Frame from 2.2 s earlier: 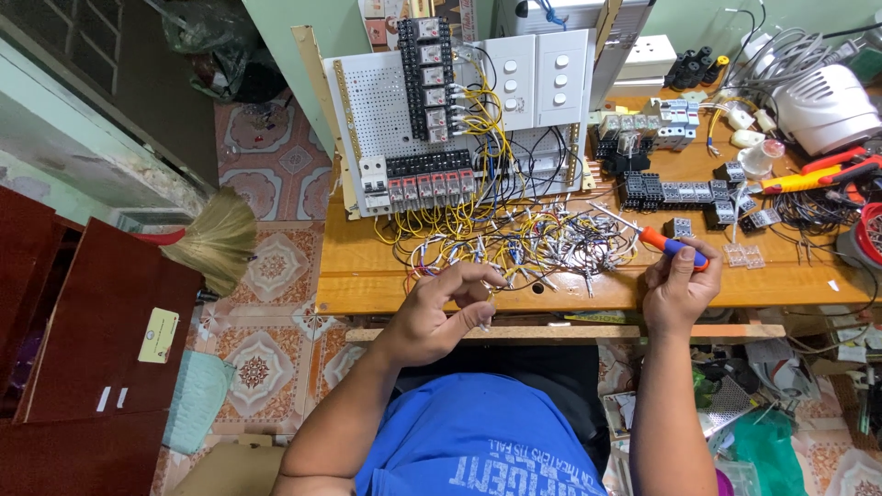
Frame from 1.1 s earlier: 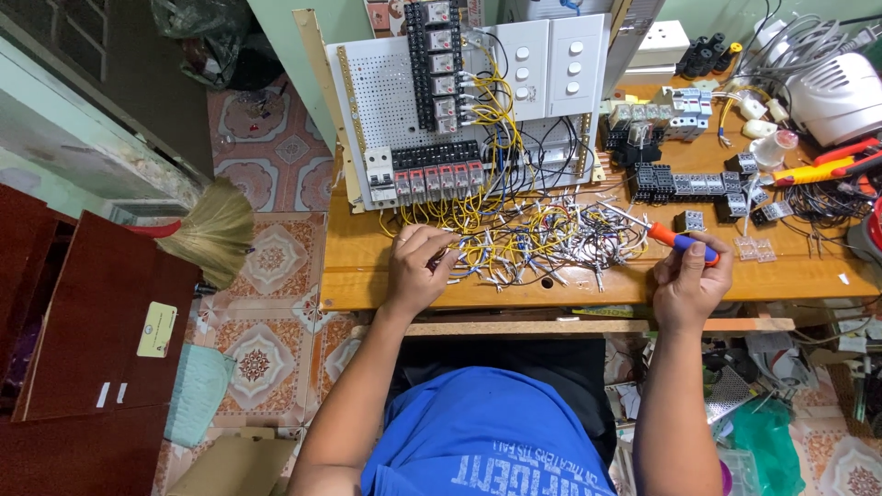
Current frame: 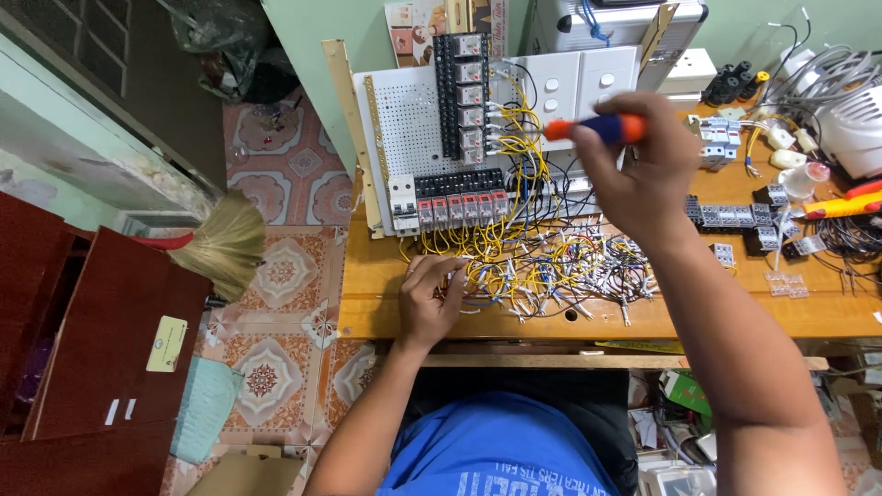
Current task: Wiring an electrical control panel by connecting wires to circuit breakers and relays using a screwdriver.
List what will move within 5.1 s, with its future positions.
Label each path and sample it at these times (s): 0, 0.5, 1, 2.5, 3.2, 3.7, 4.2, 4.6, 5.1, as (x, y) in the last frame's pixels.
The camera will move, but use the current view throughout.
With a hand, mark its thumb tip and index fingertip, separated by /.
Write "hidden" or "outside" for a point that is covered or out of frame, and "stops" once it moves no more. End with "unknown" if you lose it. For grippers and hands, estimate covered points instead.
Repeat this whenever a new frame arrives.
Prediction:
orange and blue screwdriver: (572, 130) (525, 103) (508, 118) (488, 115) (502, 123) (499, 126) (502, 130) (503, 130) (512, 114)
left hand: (461, 271)/(465, 263) (463, 270)/(464, 266) (464, 272)/(465, 267) (487, 62)/(488, 46) (496, 67)/(495, 80) (494, 61)/(499, 64) (511, 65)/(504, 76) (514, 63)/(505, 77) (502, 90)/(500, 86)
right hand: (579, 128)/(603, 111) (518, 107)/(537, 90) (505, 128)/(507, 104) (510, 132)/(498, 122) (493, 132)/(496, 131) (500, 133)/(489, 131) (500, 140)/(494, 140) (502, 141)/(496, 142) (521, 138)/(498, 111)

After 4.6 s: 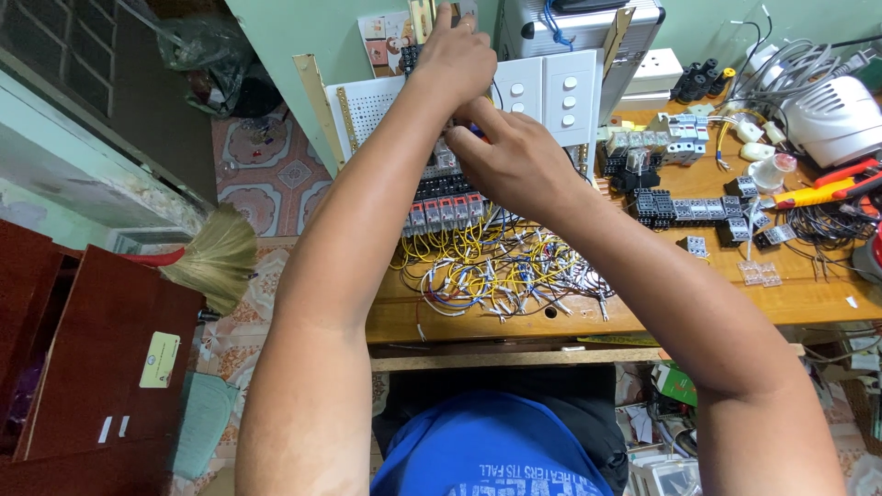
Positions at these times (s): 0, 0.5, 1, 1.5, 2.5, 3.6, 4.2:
orange and blue screwdriver: (471, 127) (479, 111) hidden hidden hidden (469, 118) (470, 116)
left hand: (487, 64)/(480, 78) (477, 90)/(476, 87) (477, 65)/(473, 88) (477, 76)/(473, 91) (471, 81)/(471, 91) (471, 74)/(470, 89) (474, 72)/(470, 91)
right hand: (472, 138)/(465, 138) (490, 133)/(465, 108) (465, 124)/(476, 110) (483, 130)/(460, 111) (501, 138)/(467, 109) (469, 126)/(483, 102) (476, 127)/(475, 95)

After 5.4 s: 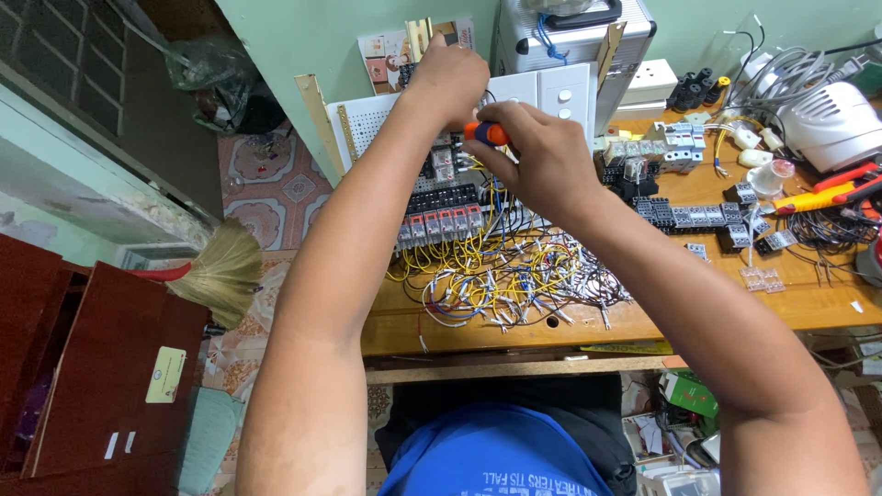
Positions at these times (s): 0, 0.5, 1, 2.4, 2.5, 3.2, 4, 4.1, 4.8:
orange and blue screwdriver: (480, 132) (632, 203) (660, 278) (522, 173) (499, 160) (473, 142) (453, 144) (454, 142) (458, 130)
short yellow wire: hidden (481, 110) (537, 102) (671, 277) (671, 277) (671, 277) hidden hidden hidden
left hand: (475, 107)/(468, 101) (479, 99)/(469, 89) (487, 93)/(473, 101) (497, 287)/(489, 285) (496, 289)/(489, 285) (497, 290)/(489, 288) stops
right hand: (467, 147)/(484, 118) (670, 195)/(667, 197) (713, 277)/(684, 272) (529, 183)/(542, 165) (503, 168)/(515, 148) (471, 148)/(478, 130) (447, 146)/(461, 144) (446, 160)/(462, 136) (455, 146)/(456, 136)

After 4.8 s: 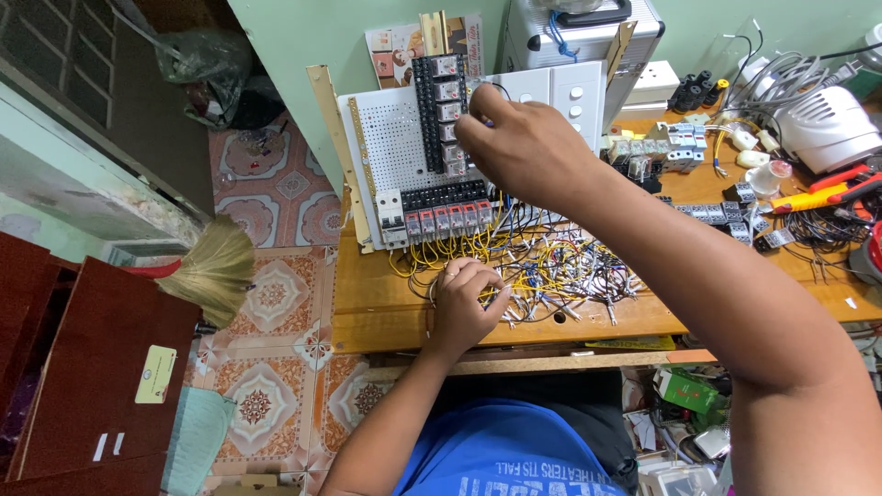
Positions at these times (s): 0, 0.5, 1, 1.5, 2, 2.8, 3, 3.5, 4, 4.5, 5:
orange and blue screwdriver: (477, 126) (480, 118) (484, 118) (485, 120) (503, 139) (646, 216) (649, 221) (624, 208) (525, 160) (494, 141) (507, 137)
left hand: (506, 290)/(501, 291) (505, 290)/(501, 292) (507, 290)/(500, 292) (506, 291)/(500, 292) (505, 287)/(496, 274) (477, 117)/(489, 111) (475, 120)/(472, 123) (469, 103)/(469, 115) (481, 126)/(486, 116) (481, 117)/(486, 121) (478, 104)/(481, 128)
right hand: (473, 141)/(475, 132) (464, 149)/(467, 120) (468, 141)/(475, 124) (465, 142)/(474, 126) (497, 137)/(507, 128) (681, 197)/(678, 191) (685, 202)/(683, 197) (657, 196)/(654, 189) (538, 178)/(536, 171) (499, 157)/(495, 153) (502, 153)/(495, 140)

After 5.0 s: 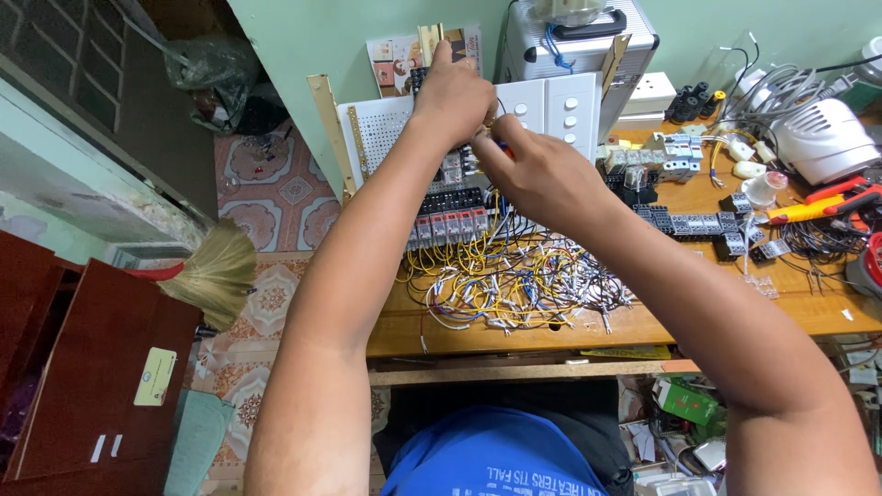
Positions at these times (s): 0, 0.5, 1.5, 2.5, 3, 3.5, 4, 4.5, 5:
orange and blue screwdriver: (499, 143) (494, 145) (499, 144) (491, 132) (476, 134) (479, 133) (474, 138) stops
left hand: (474, 111)/(476, 134) (477, 123)/(475, 131) (478, 111)/(475, 126) (481, 103)/(476, 125) (470, 125)/(484, 102) (479, 140)/(478, 116) (484, 146)/(474, 109) (490, 148)/(474, 96) (494, 155)/(473, 103)
right hand: (494, 159)/(486, 146) (502, 161)/(457, 124) (494, 163)/(479, 137) (477, 162)/(482, 132) (455, 144)/(487, 110) (477, 145)/(486, 124) (480, 153)/(488, 126) (483, 157)/(492, 135) (483, 158)/(486, 130)

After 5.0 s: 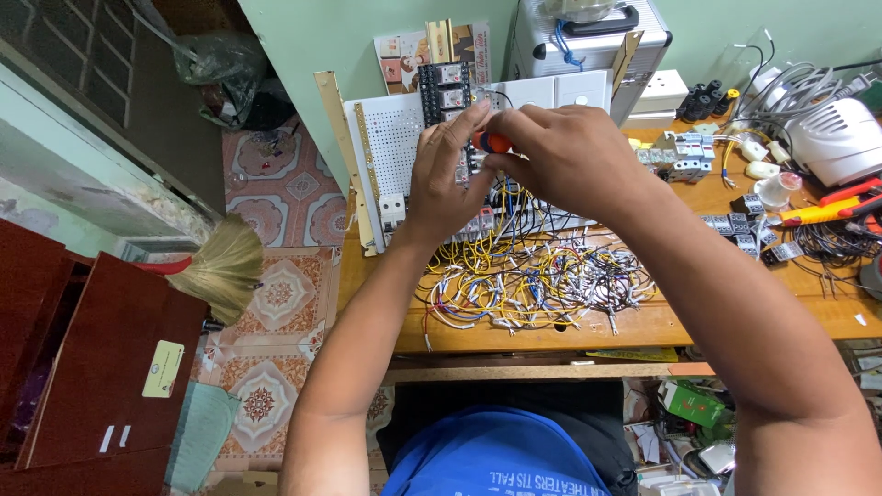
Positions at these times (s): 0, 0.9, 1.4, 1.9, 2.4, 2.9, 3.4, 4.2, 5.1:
orange and blue screwdriver: (488, 142) (485, 146) (480, 157) (481, 158) (490, 160) (492, 164) (489, 166) (481, 156) (478, 156)
left hand: (503, 155)/(483, 103) (494, 156)/(476, 114) (493, 162)/(467, 117) (496, 177)/(479, 129) (507, 175)/(490, 139) (508, 175)/(491, 142) (506, 178)/(486, 143) (502, 171)/(479, 133) (499, 170)/(472, 134)
right hand: (493, 159)/(496, 131) (484, 159)/(492, 139) (473, 167)/(478, 143) (480, 171)/(484, 148) (526, 141)/(533, 135) (517, 144)/(529, 139) (517, 156)/(530, 157) (528, 161)/(536, 168) (508, 141)/(499, 133)

